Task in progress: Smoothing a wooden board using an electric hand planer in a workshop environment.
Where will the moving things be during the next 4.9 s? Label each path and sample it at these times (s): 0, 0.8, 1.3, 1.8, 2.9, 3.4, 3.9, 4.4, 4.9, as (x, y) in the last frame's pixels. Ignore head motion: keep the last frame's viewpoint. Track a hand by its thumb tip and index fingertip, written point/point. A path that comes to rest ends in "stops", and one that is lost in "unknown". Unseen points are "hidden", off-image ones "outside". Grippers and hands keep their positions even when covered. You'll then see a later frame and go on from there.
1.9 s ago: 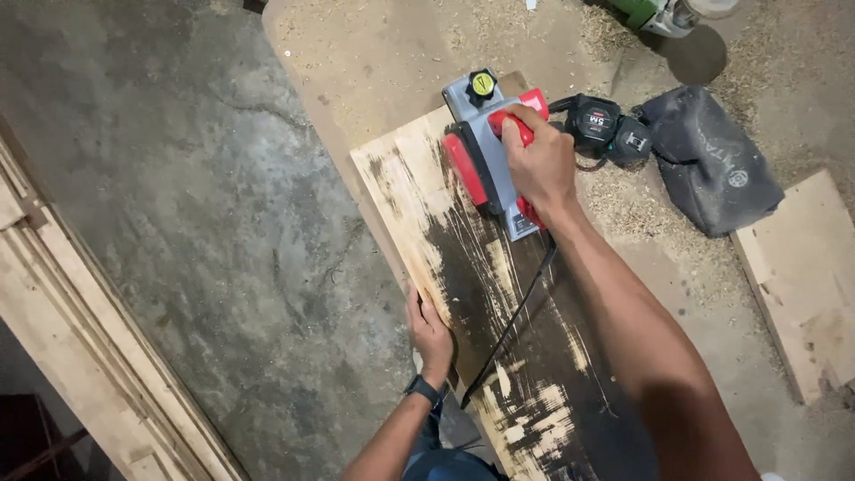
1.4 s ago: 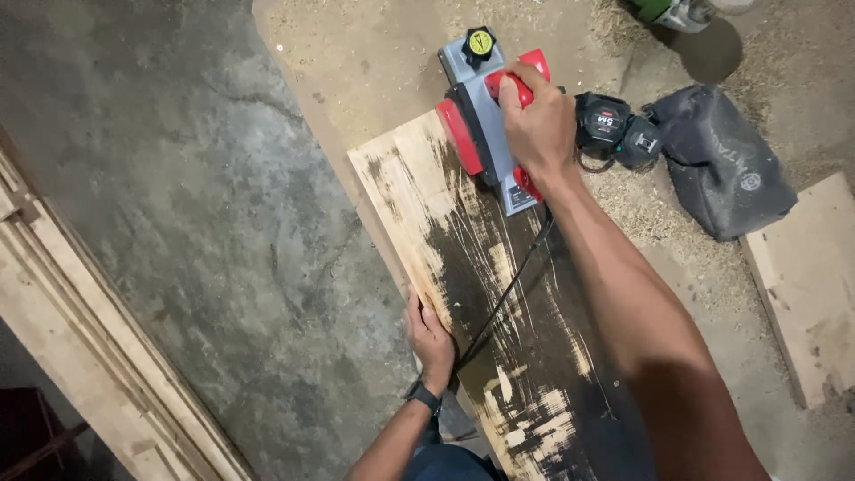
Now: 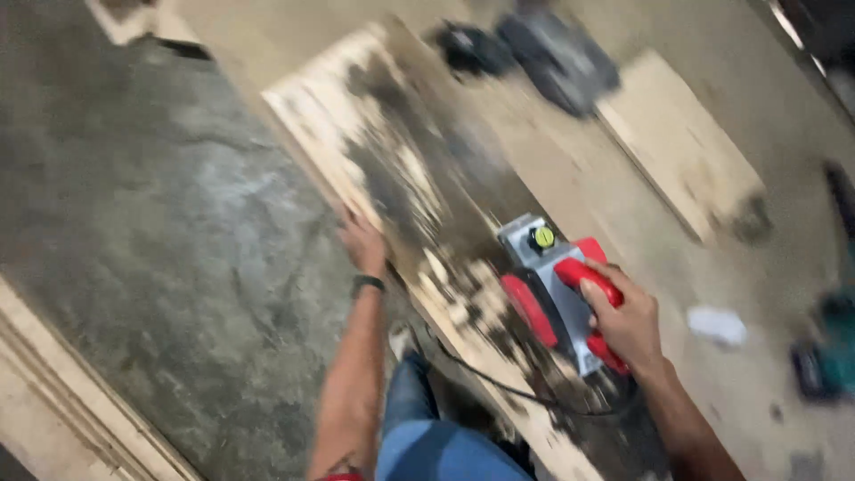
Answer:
red and grey electric hand planer: (561, 294) outside outside outside (668, 449) (640, 417) (585, 339) (533, 260) (485, 193)
left hand: (361, 218)/(346, 210) (493, 382)/(456, 380) (491, 381)/(456, 377) (488, 381)/(454, 377) outside outside (471, 405)/(452, 366) (383, 276)/(349, 267) (343, 185)/(322, 175)
right hand: (584, 284)/(587, 262) outside outside outside (686, 452)/(676, 421) (654, 407)/(639, 383) (588, 328)/(583, 312) (539, 250)/(538, 238) (493, 180)/(491, 172)

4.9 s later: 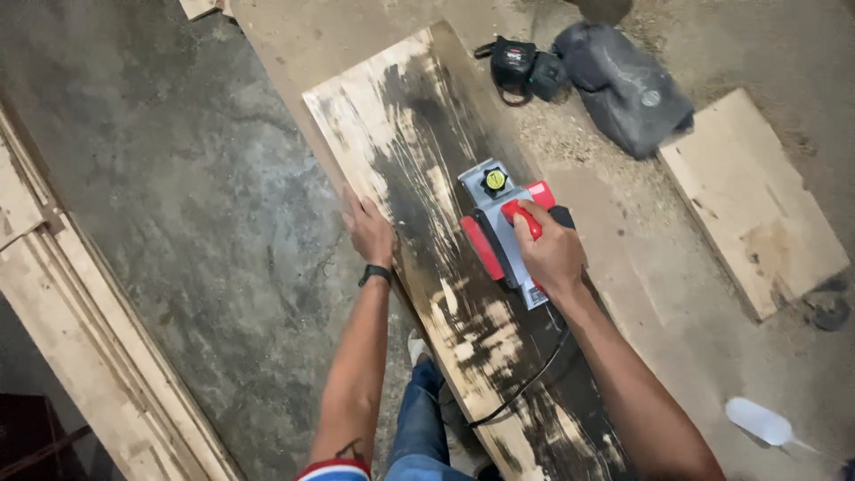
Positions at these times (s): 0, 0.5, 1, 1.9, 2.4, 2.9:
red and grey electric hand planer: (509, 231) (473, 147) (448, 83) (423, 24) (407, 3) (405, 67)
right hand: (519, 220)/(520, 209) (477, 132)/(482, 125) (447, 61)/(452, 56) outside outside (398, 131)/(394, 74)

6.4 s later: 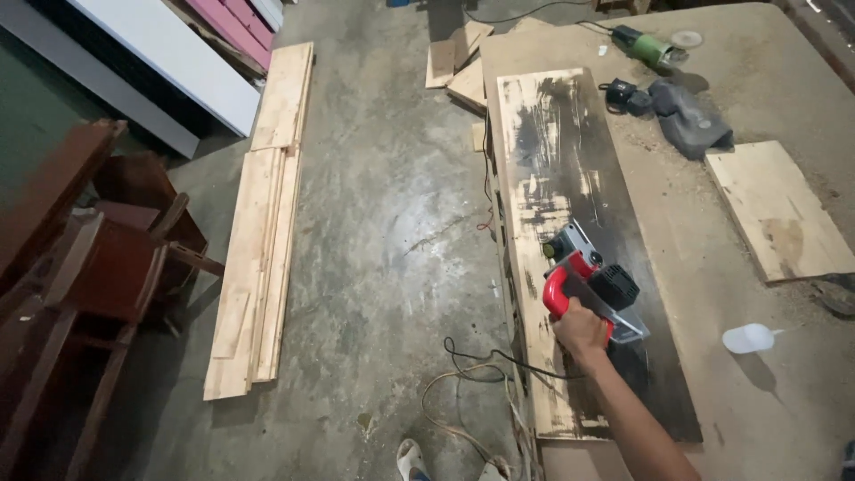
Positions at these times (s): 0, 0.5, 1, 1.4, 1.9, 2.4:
red and grey electric hand planer: (588, 278) (616, 321) (625, 322) (626, 328) stops
right hand: (565, 325)/(568, 313) (594, 357)/(598, 350) (626, 348)/(629, 340) (637, 348)/(638, 344) (666, 354)/(687, 344) (678, 416)/(684, 419)

